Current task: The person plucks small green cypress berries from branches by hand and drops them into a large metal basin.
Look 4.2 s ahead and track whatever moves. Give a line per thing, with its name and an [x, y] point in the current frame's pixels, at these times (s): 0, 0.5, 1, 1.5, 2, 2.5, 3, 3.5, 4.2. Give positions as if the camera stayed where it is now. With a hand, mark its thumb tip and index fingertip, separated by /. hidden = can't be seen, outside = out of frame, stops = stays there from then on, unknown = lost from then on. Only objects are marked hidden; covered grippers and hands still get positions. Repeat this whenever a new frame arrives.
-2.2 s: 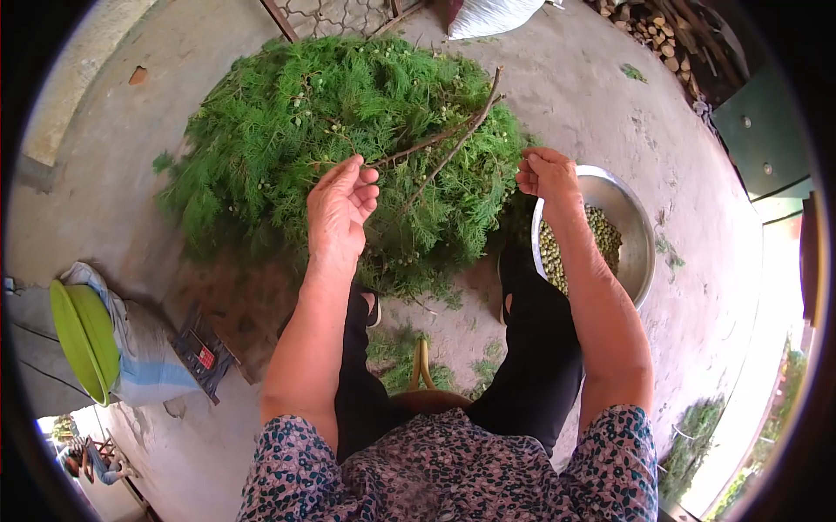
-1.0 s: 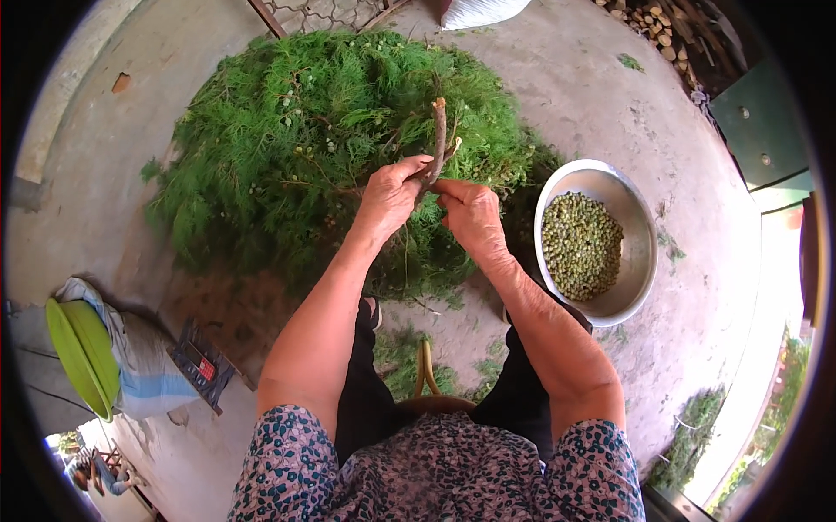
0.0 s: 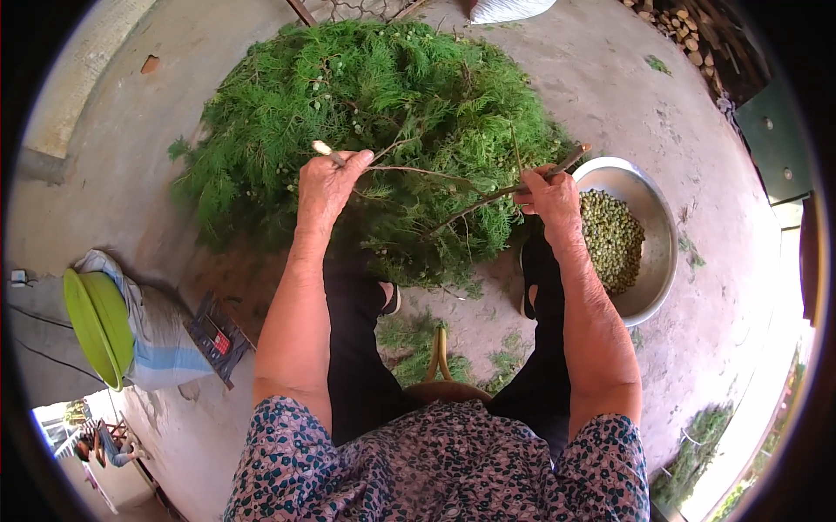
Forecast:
leafy cypress branch with berry clusters: [379, 167] [271, 96] [383, 96] [465, 172] [475, 172] [460, 185] [480, 205] [459, 180] [466, 200]
cypress branch with thick dark stem: [490, 198] [480, 206] [519, 196] [567, 210] stops
left hand: [369, 152]/[358, 164] [166, 73]/[180, 77] [380, 139]/[374, 119] [471, 243]/[480, 223] [458, 187]/[460, 174] [468, 148]/[473, 129] [495, 203]/[497, 187] [458, 162]/[462, 165] [482, 195]/[483, 208]
right hand: [523, 171]/[525, 177] [533, 166]/[530, 171] [527, 161]/[520, 158] [492, 171]/[481, 167] [474, 202]/[462, 194] [464, 222]/[457, 215] [477, 213]/[467, 193] [463, 199]/[462, 180] [526, 155]/[521, 154]

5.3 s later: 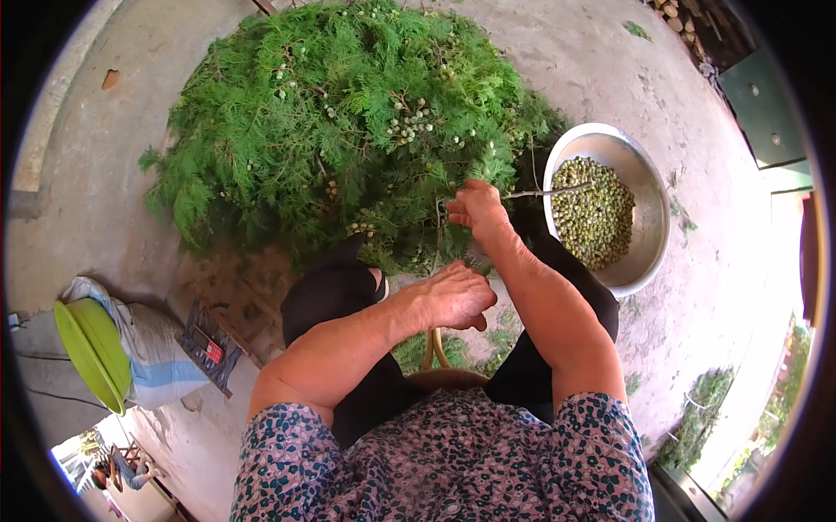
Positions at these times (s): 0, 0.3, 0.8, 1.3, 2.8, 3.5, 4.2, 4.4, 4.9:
leafy cypress branch with berry clusters: [438, 215] [441, 215] [435, 202] [455, 202] [435, 182] [437, 198] [432, 208] [432, 212] [461, 214]
left hand: [476, 326]/[474, 307] [472, 304]/[466, 298] [453, 254]/[453, 251] [488, 177]/[483, 168] [430, 122]/[432, 134] [472, 143]/[472, 140] [387, 118]/[396, 116] [394, 119]/[403, 117] [393, 124]/[392, 120]
right hand: [458, 191]/[464, 181] [481, 204]/[488, 197] [482, 190]/[490, 196] [491, 128]/[488, 141] [487, 136]/[482, 143] [473, 129]/[472, 135] [574, 154]/[565, 147] [466, 188]/[470, 184] [529, 147]/[515, 155]

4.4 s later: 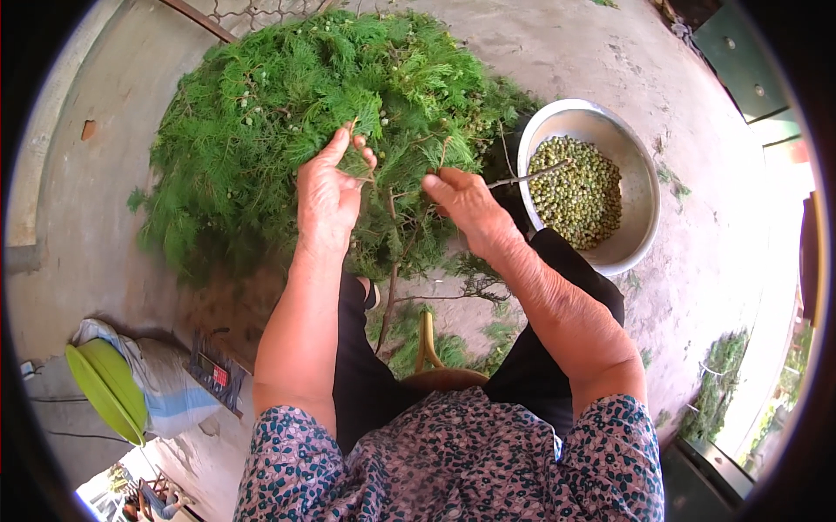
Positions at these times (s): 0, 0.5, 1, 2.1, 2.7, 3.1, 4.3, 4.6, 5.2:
leafy cypress branch with berry clusters: [393, 215] [430, 213] [440, 212] [381, 152] [304, 151] [313, 161] [338, 180] [346, 182] [352, 178]
small green cypress berry: hidden hidden hidden [321, 98] [273, 121] [274, 135] [289, 147] [300, 147] [308, 143]
left hand: [342, 130]/[352, 126] [344, 135]/[346, 131] [390, 170]/[399, 182] [316, 103]/[322, 93] [246, 109]/[260, 107] [249, 123]/[269, 125] [270, 141]/[288, 140] [283, 138]/[300, 139] [291, 133]/[305, 134]
right hand: [427, 187]/[434, 181] [489, 134]/[476, 144] [506, 119]/[484, 129] [553, 104]/[532, 105] [445, 138]/[437, 140] [434, 132]/[432, 123] [474, 106]/[459, 106] [491, 101]/[470, 104] [501, 94]/[469, 98]

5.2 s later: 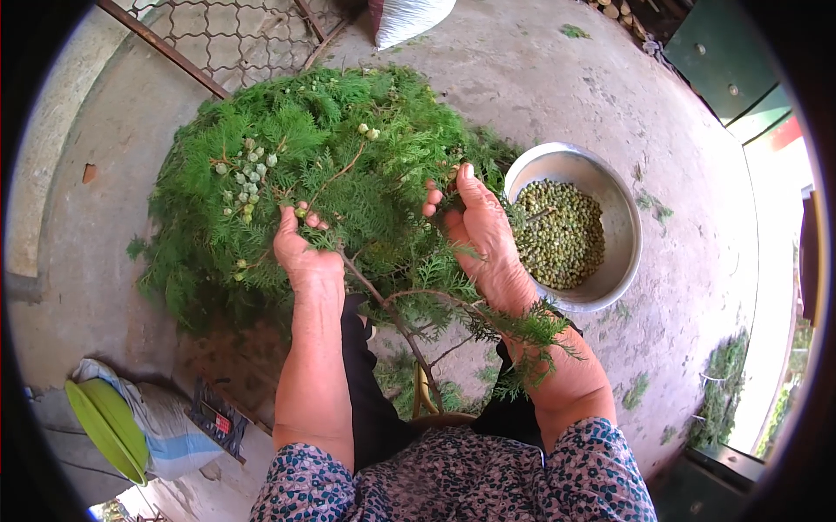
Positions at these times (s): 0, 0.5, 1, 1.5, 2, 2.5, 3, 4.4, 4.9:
leafy cypress branch with berry clusters: [342, 248] [342, 247] [342, 248] [351, 247] [346, 257] [340, 256] [341, 263] [364, 239] [358, 241]
small green cypress berry: [300, 213] [303, 211] [302, 209] [313, 208] [303, 210] [296, 207] [295, 208] [346, 212] [339, 213]
left hand: [285, 203]/[297, 204] [288, 201]/[301, 201] [284, 201]/[301, 201] [295, 196]/[311, 198] [284, 200]/[302, 204] [274, 195]/[294, 198] [271, 194]/[291, 197] [324, 190]/[342, 203] [315, 191]/[334, 204]
right hand: [473, 163]/[445, 168] [464, 163]/[442, 165] [465, 165]/[452, 156] [484, 164]/[471, 155] [549, 148]/[542, 141] [539, 153]/[535, 144] [418, 227]/[418, 214] [449, 174]/[459, 172] [515, 148]/[510, 149]

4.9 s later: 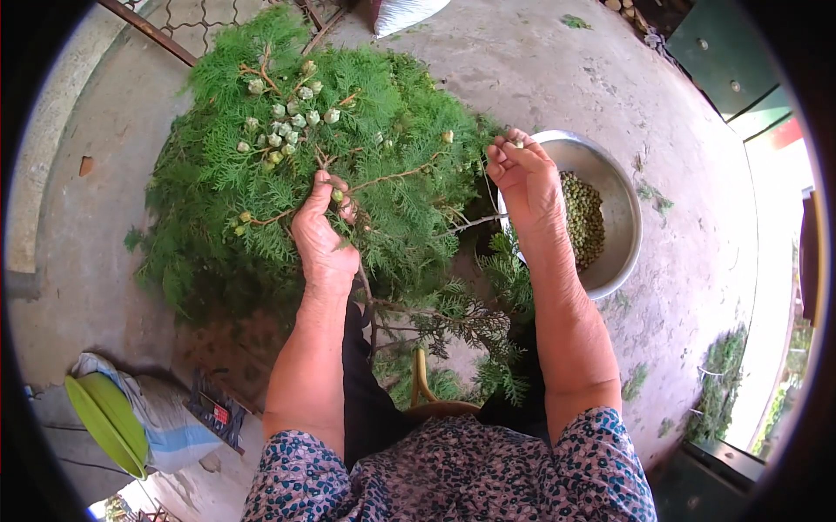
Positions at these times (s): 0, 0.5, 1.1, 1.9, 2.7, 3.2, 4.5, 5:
leafy cypress branch with berry clusters: [358, 224] [358, 228] [373, 219] [382, 222] stops
small green cypress berry: [338, 196] [339, 199] [365, 198] [381, 205] [441, 182] [479, 169] hidden hidden
left hand: [314, 174]/[334, 187] [321, 176]/[339, 187] [347, 173]/[359, 178] [364, 168]/[377, 176] [368, 167]/[387, 171] [371, 167]/[373, 175] stops
right hand: [516, 132]/[512, 133] [469, 150]/[468, 155] [489, 140]/[488, 133] [435, 163]/[442, 154] [387, 200]/[398, 189] [474, 131]/[467, 132] [428, 171]/[428, 175] [470, 159]/[458, 167]

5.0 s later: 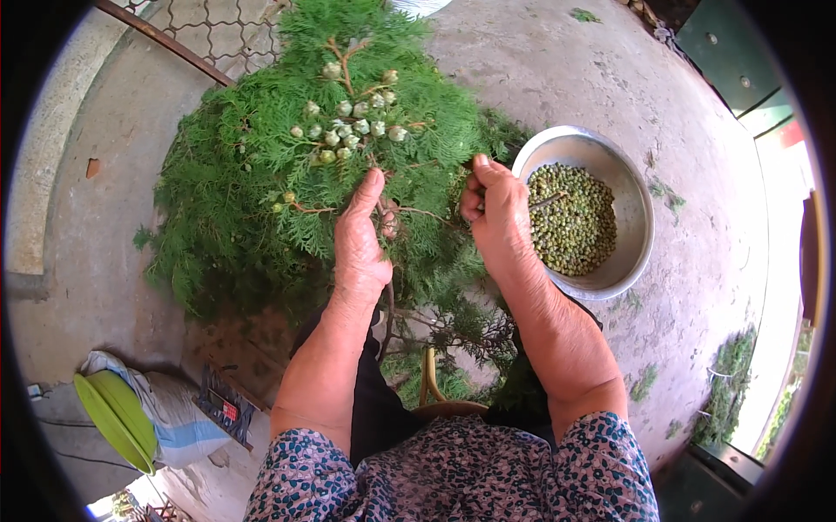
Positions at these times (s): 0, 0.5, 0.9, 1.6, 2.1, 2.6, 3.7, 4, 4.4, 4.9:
leafy cypress branch with berry clusters: [389, 222] [381, 221] [391, 224] [372, 220] [347, 211] [329, 206] [292, 151] [334, 170] [367, 208] [380, 209]
left hand: [372, 169]/[379, 178] [358, 167]/[371, 180] [380, 170]/[390, 183] [342, 162]/[356, 175] [286, 152]/[315, 152] [259, 153]/[288, 147] [303, 149]/[289, 135] [350, 150]/[356, 135] [408, 206]/[397, 185] [426, 205]/[419, 188]
right hand: [478, 157]/[466, 165] [458, 156]/[456, 152] [461, 164]/[463, 163] [603, 177]/[610, 160] [580, 141]/[574, 132] [529, 142]/[516, 139] [500, 135]/[492, 131] [436, 168]/[432, 164] [415, 177]/[420, 155] [432, 164]/[435, 140]

